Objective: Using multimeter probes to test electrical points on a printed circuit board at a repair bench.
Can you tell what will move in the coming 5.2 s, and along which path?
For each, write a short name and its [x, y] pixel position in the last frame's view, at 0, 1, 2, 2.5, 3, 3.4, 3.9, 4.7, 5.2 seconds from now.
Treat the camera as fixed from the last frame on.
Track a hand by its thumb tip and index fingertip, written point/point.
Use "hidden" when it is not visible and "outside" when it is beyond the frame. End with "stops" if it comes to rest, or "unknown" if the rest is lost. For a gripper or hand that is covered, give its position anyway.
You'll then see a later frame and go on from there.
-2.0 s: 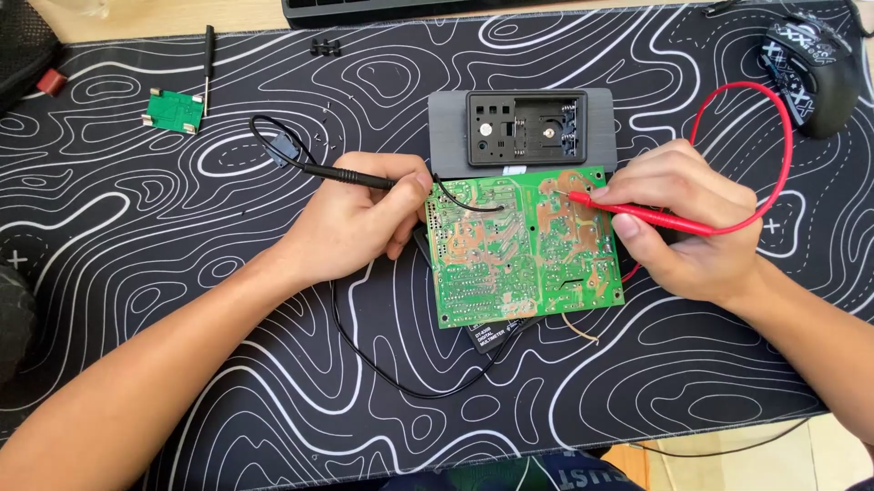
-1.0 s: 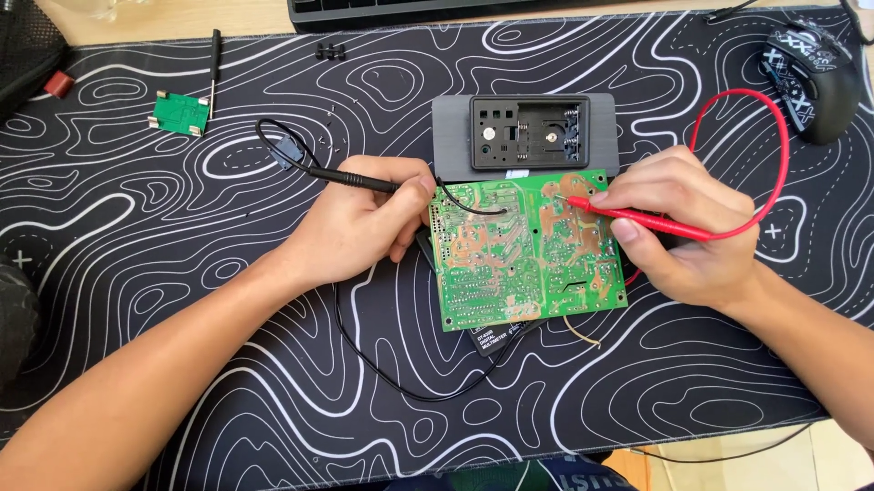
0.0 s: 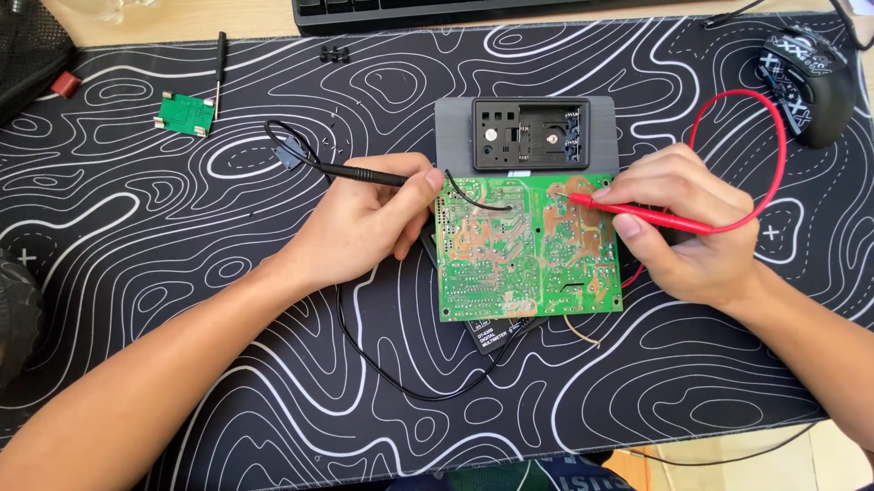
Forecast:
red multimeter probe: [639, 213] [624, 206] [621, 213] [634, 209] [635, 215] [630, 212] [633, 217] [637, 220] [625, 219]
right hand: [621, 213]/[605, 195] [614, 213]/[590, 185] [613, 216]/[589, 193] [626, 208]/[604, 190] [625, 214]/[606, 196] [622, 212]/[601, 194] [622, 215]/[604, 199] [625, 219]/[606, 203] [611, 220]/[593, 200]

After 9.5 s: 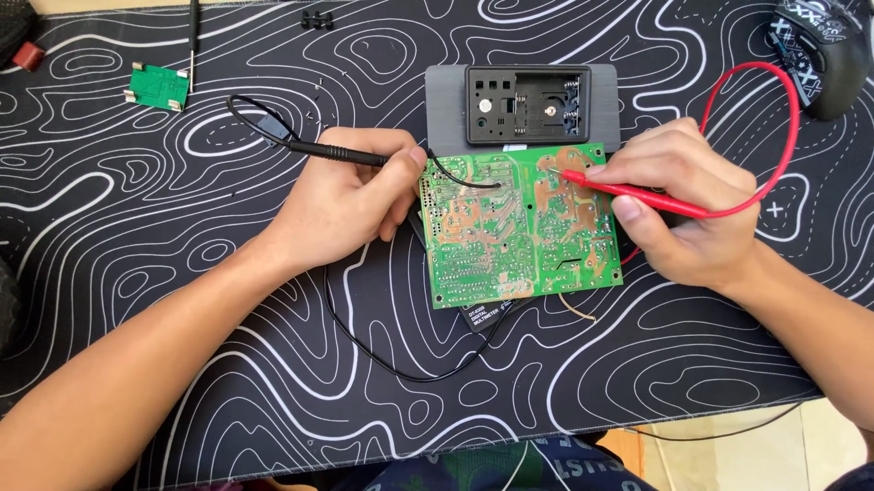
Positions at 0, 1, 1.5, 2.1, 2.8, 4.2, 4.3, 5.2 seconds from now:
red multimeter probe: [632, 194] [637, 195] [637, 205] [643, 213] [645, 223] [642, 189] [634, 187] [632, 188]
right hand: [620, 193]/[603, 175] [624, 193]/[605, 177] [625, 203]/[603, 186] [625, 212]/[602, 200] [623, 225]/[596, 214] [627, 187]/[613, 170] [620, 185]/[606, 168] [619, 188]/[604, 172]

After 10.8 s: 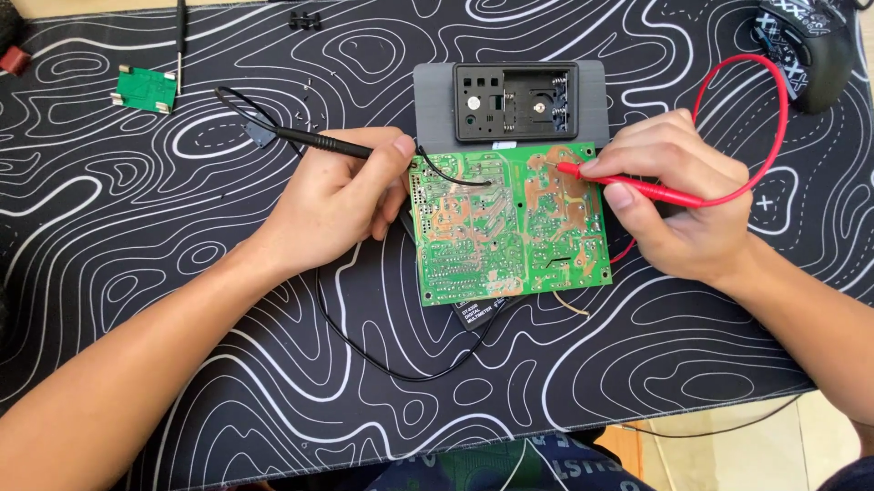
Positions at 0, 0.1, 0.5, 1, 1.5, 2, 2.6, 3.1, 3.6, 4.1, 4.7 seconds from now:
red multimeter probe: [628, 184] [625, 189] [624, 178] [619, 187] [622, 190] [619, 184] [610, 191] [625, 191] [619, 183] [612, 186] [608, 186]
right hand: [615, 181]/[594, 168] [610, 185]/[592, 174] [611, 177]/[592, 163] [605, 185]/[587, 171] [608, 190]/[590, 176] [604, 182]/[587, 168] [594, 194]/[576, 176] [609, 187]/[590, 176] [602, 185]/[585, 168] [597, 189]/[579, 172] [594, 191]/[576, 171]

